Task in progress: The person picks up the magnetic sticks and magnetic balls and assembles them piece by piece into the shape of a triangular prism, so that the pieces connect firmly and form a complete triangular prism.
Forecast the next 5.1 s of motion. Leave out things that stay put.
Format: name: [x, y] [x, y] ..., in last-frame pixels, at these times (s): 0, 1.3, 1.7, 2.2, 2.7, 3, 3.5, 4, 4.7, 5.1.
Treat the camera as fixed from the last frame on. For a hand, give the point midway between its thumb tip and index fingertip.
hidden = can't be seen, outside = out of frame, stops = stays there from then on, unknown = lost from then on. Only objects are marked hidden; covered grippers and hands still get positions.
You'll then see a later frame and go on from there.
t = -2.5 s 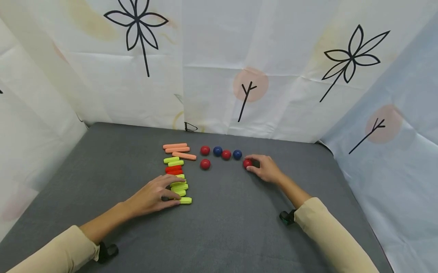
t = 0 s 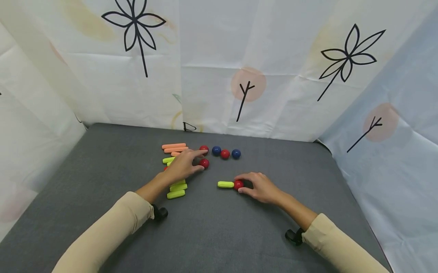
red magnetic ball: [205, 164] [216, 177] [215, 176] [223, 171] stops
short yellow magnetic stick: [176, 194] [176, 194] [176, 194] [176, 194] [176, 194] [176, 194] [196, 195] [221, 191] [227, 190] [227, 190]
left hand: [204, 161] [215, 175] [215, 174] [192, 179] [173, 198] [172, 200] [192, 199] [217, 194] [214, 191] [187, 187]

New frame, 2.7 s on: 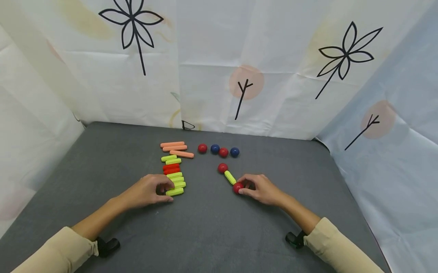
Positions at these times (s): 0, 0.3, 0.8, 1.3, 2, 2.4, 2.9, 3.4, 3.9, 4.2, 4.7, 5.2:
short yellow magnetic stick: [174, 192] [175, 192] [195, 193] [219, 189] [224, 189] stops
short yellow magnetic stick: [178, 185] [178, 185] [178, 185] [178, 185] [178, 185] [178, 185] [178, 185] [184, 188] [212, 176] stops
left hand: [171, 196] [170, 198] [191, 197] [216, 192] [213, 189] [185, 185] [178, 190] [183, 190] [208, 174] [213, 171] [213, 171] [203, 146]

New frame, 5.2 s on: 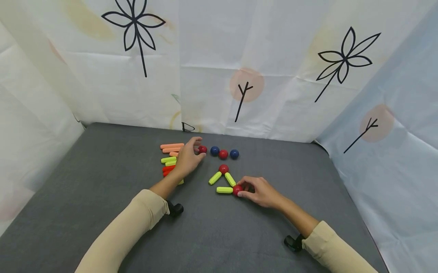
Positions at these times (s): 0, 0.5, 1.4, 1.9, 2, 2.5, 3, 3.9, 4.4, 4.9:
red magnetic ball: [203, 150] [204, 150] [204, 178] [207, 189] stops
left hand: [203, 147] [204, 147] [204, 179] [207, 190] [207, 190] [209, 191] [208, 185] [204, 184] [175, 179] [174, 185]
right hand: [236, 192] [236, 192] [236, 192] [234, 193] [233, 193] [229, 178] [219, 169] [230, 183] [233, 190] [232, 190]

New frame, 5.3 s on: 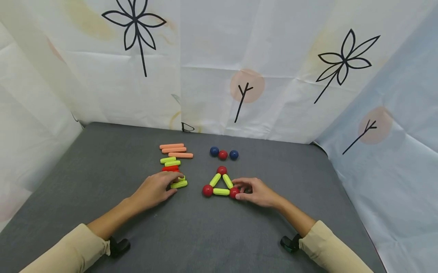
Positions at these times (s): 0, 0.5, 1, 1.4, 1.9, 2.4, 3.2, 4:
short yellow magnetic stick: [179, 184] [194, 182] [218, 165] [223, 165] stops
short yellow magnetic stick: [181, 178] [181, 178] [181, 178] [181, 178] [181, 178] [176, 178] [199, 179] [208, 183]
left hand: [179, 186] [192, 181] [218, 165] [223, 164] [196, 161] [177, 178] [199, 179] [207, 190]

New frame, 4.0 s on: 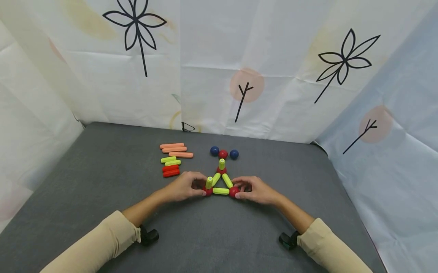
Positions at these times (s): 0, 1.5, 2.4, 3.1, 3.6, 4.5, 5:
red magnetic ball: [223, 154] [223, 154] [223, 154] [223, 154] [229, 150] [215, 172] [211, 177]
blue magnetic ball: [234, 154] [227, 153] [224, 157] stops
right hand: [233, 190] [227, 154] [230, 147] [223, 154] [230, 150] [216, 174] [211, 179]

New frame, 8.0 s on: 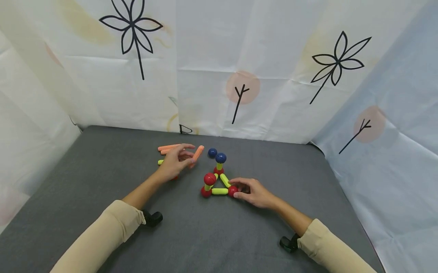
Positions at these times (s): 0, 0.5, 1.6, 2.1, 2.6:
long peach magnetic stick: [196, 155] [211, 166] [217, 170] stops
left hand: [193, 155] [209, 170] [212, 172] [196, 164] [168, 175]

